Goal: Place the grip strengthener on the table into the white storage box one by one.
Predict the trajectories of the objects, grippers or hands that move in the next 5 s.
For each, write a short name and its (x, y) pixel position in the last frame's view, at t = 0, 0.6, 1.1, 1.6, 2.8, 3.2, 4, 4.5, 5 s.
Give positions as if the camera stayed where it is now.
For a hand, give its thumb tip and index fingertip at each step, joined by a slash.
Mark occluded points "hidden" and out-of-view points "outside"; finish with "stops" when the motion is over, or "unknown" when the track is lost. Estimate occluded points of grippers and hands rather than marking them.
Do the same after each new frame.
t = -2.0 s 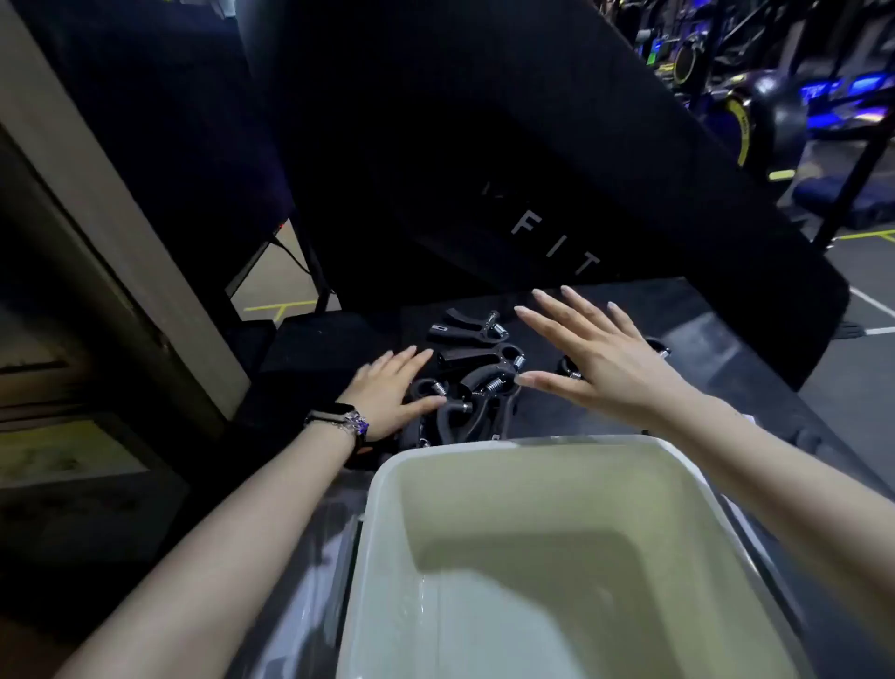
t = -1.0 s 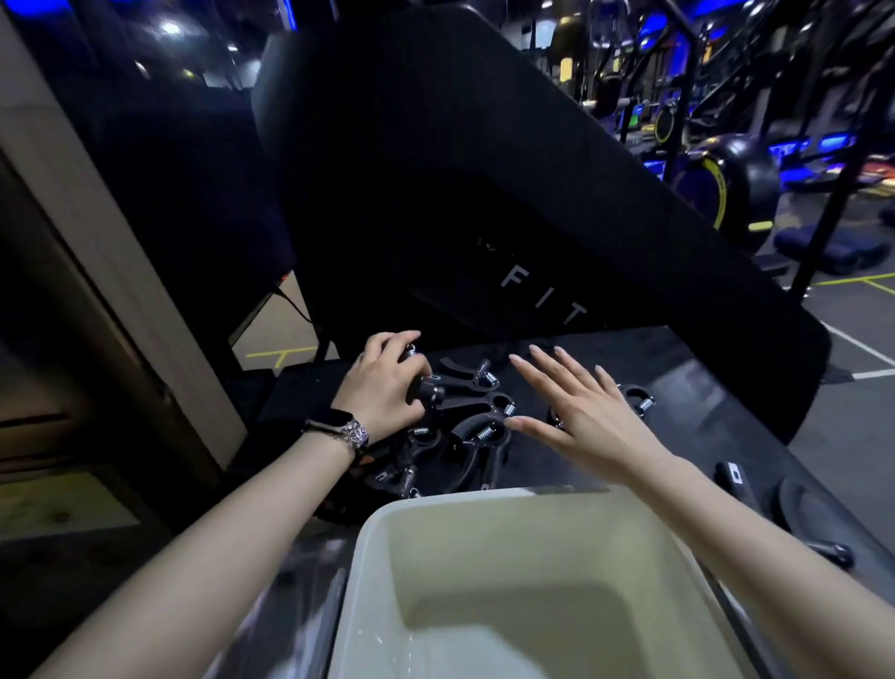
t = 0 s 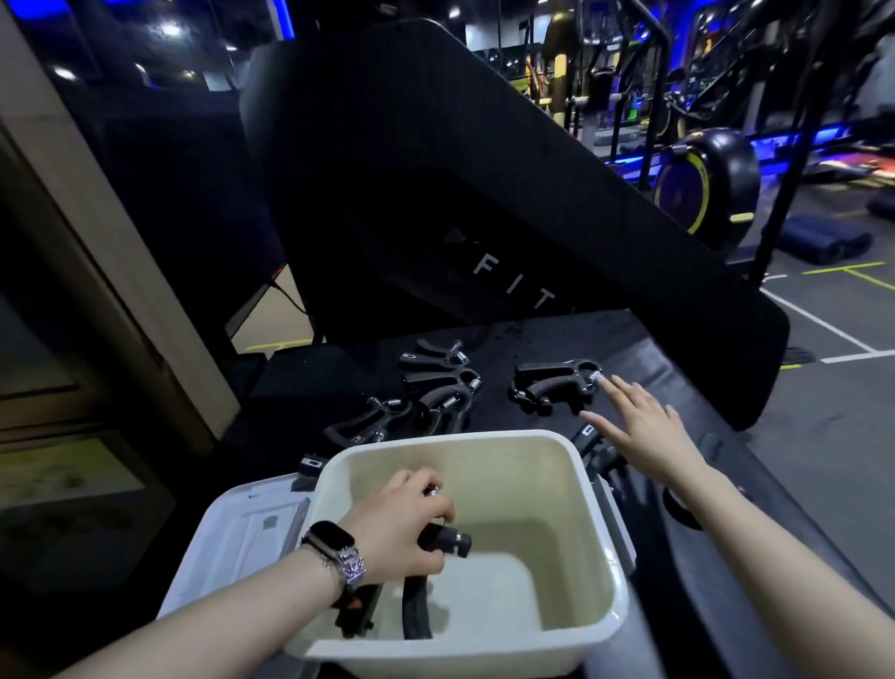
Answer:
black grip strengthener: (408, 557) (415, 578) (412, 595) (419, 594) (417, 586) stops
black grip strengthener: (562, 377) (562, 377) (567, 373) (573, 355) (377, 410) (364, 449) (388, 413) (409, 495) (417, 551)
left hand: (441, 550)/(450, 516) (443, 572)/(448, 542) (443, 581)/(446, 550) (448, 580)/(450, 548) (425, 420)/(408, 264) (451, 447)/(415, 308) (430, 404)/(403, 323) (441, 491)/(432, 422) (447, 540)/(445, 471)
right hand: (586, 414)/(600, 373) (528, 394)/(557, 363) (519, 386)/(556, 359) (533, 373)/(570, 333) (416, 529)/(395, 317) (404, 559)/(371, 360) (514, 320)/(538, 229) (537, 362)/(553, 314) (520, 397)/(533, 355)

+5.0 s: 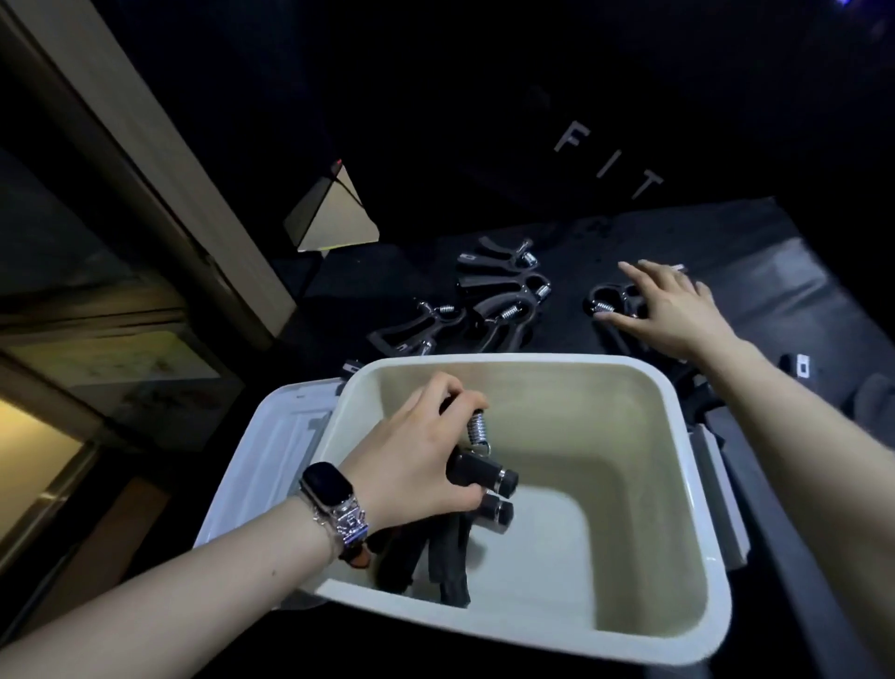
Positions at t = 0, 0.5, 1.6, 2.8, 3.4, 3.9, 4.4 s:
black grip strengthener: (445, 490) (448, 508) (451, 512) (429, 516) stops
left hand: (485, 479)/(490, 397) (483, 506)/(486, 429) (490, 513)/(487, 443) (510, 333)/(460, 169) (494, 260)/outside unknown
right hand: (600, 311)/(625, 256) (601, 322)/(624, 275) (598, 320)/(611, 289) (461, 128)/(497, 13) (297, 149)/(332, 5) outside outside

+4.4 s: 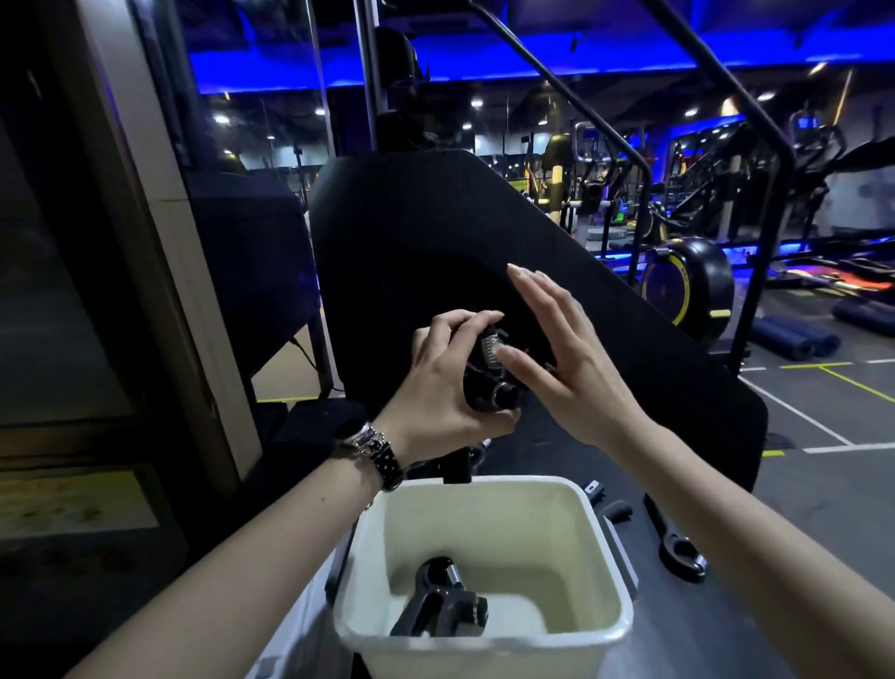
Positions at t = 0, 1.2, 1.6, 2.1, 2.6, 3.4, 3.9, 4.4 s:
black grip strengthener: (478, 385) (463, 573) (462, 579) (461, 592) (450, 605) (438, 603) (427, 594) (427, 594)
black grip strengthener: (606, 505) (606, 505) (606, 505) (606, 505) (606, 505) (604, 505) (601, 485) (629, 375)
left hand: (516, 412)/(506, 310) (499, 585)/(488, 512) (501, 600)/(491, 524) (495, 624)/(501, 558) (489, 625)/(473, 590) (476, 593)/(476, 577) (502, 567)/(499, 540) (540, 460)/(549, 382)
right hand: (501, 342)/(513, 266) (591, 493)/(601, 454) (582, 519)/(579, 473) (588, 530)/(577, 484) (580, 541)/(568, 491) (558, 522)/(557, 489) (579, 477)/(597, 467) (627, 345)/(623, 365)

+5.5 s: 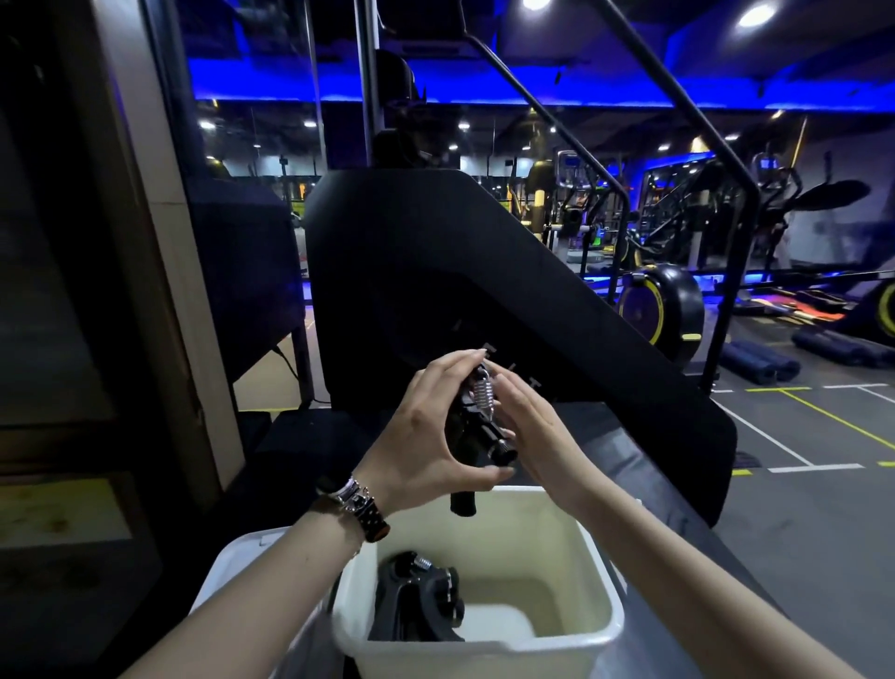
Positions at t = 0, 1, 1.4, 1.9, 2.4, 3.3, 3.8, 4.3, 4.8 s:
black grip strengthener: (473, 431) (431, 519) (441, 557) (444, 574) (426, 587) (438, 602) (425, 609) (421, 600) (421, 600)
black grip strengthener: (666, 540) (666, 540) (666, 540) (666, 540) (666, 540) (666, 540) (648, 534) (605, 429) (542, 423)
left hand: (513, 468)/(485, 347) (481, 521)/(447, 447) (489, 557)/(457, 493) (493, 576)/(462, 508) (472, 581)/(438, 537) (493, 623)/(490, 582) (471, 641)/(471, 630) (510, 519)/(515, 480) (548, 472)/(559, 385)
right hand: (481, 387)/(463, 359) (570, 482)/(582, 433) (624, 542)/(646, 499) (626, 553)/(639, 519) (633, 547)/(632, 523) (633, 546)/(632, 528) (632, 558)/(623, 547) (608, 429)/(601, 421) (542, 369)/(506, 382)

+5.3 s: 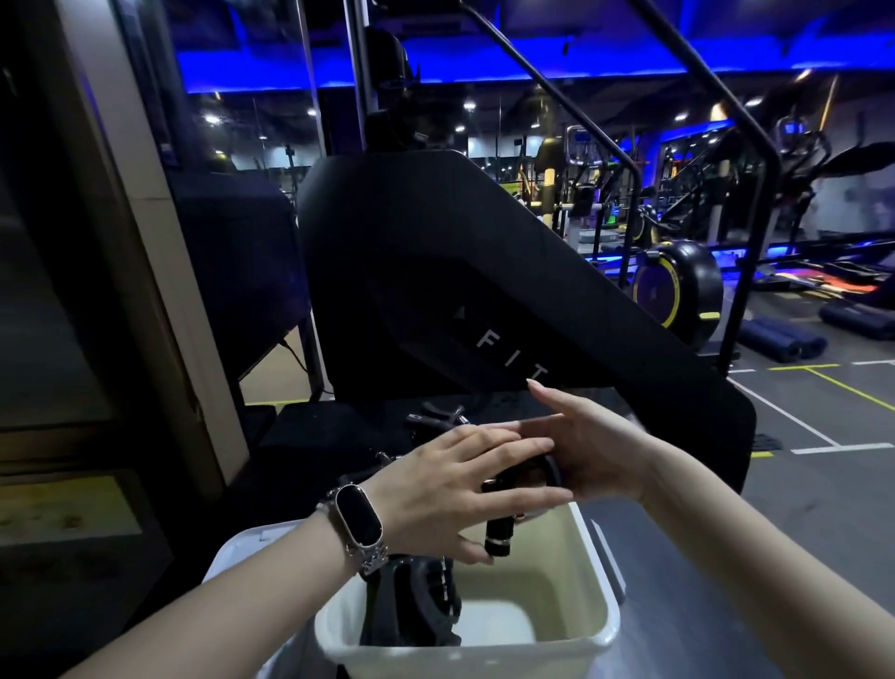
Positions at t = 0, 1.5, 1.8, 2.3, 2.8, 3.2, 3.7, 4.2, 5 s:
black grip strengthener: (506, 487) (535, 578) (510, 596) (490, 590) stops
black grip strengthener: (467, 463) (467, 463) (467, 463) (459, 463) (477, 465) (513, 463) (508, 367) (469, 359) (460, 371)
left hand: (505, 542)/(563, 476) (553, 590)/(511, 544) (538, 614)/(501, 579) (486, 580)/(485, 561) (472, 576)/(474, 559) (462, 541)/(467, 527) (460, 405)/(468, 410) (458, 375)/(467, 388) (451, 378)/(453, 388)
right hand: (521, 382)/(471, 441) (448, 460)/(452, 428) (447, 459)/(452, 444) (446, 471)/(463, 440) (469, 480)/(479, 460) (511, 484)/(527, 472) (522, 373)/(522, 331) (498, 358)/(487, 311) (451, 409)/(463, 299)

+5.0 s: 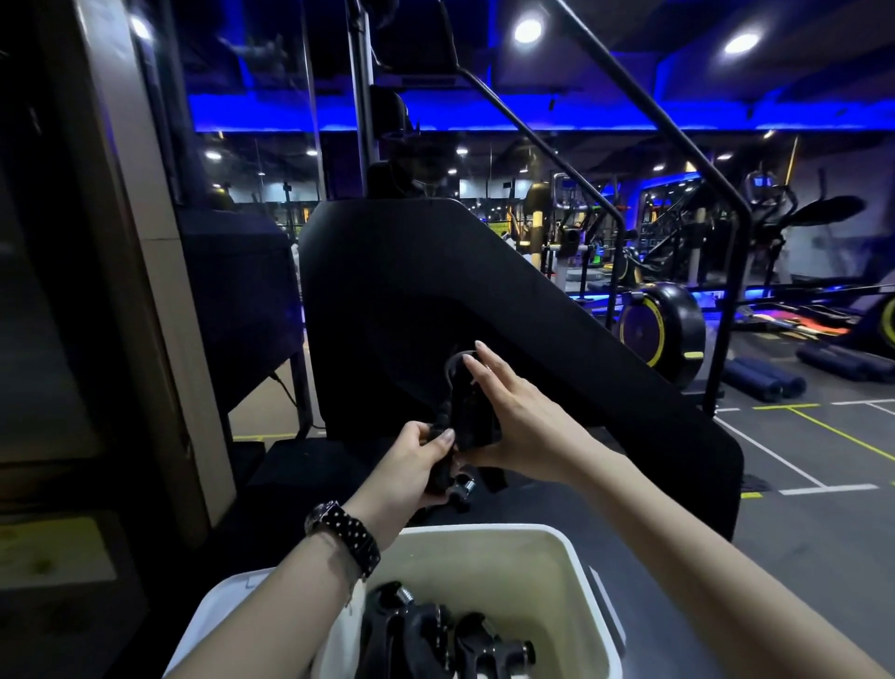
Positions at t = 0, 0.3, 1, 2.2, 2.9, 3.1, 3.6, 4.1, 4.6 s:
black grip strengthener: (464, 420) (477, 485) (479, 602) outside (512, 651) stops
black grip strengthener: (445, 484) (445, 484) (445, 484) (443, 492) (448, 493) (453, 491) (475, 444) (483, 420) (493, 458)
left hand: (453, 425)/(455, 434) (475, 491)/(466, 499) (397, 505)/(402, 434) (432, 508)/(438, 477) (447, 500)/(465, 471) (450, 500)/(479, 472) (478, 462)/(498, 414) (503, 431)/(483, 372) (481, 424)/(498, 405)
right hand: (453, 455)/(465, 348) (480, 466)/(471, 393) (491, 605)/(469, 543) (495, 639)/(480, 611) (472, 559)/(459, 517) (477, 539)/(471, 493) (483, 527)/(490, 467) (472, 488)/(524, 383) (483, 474)/(515, 395)

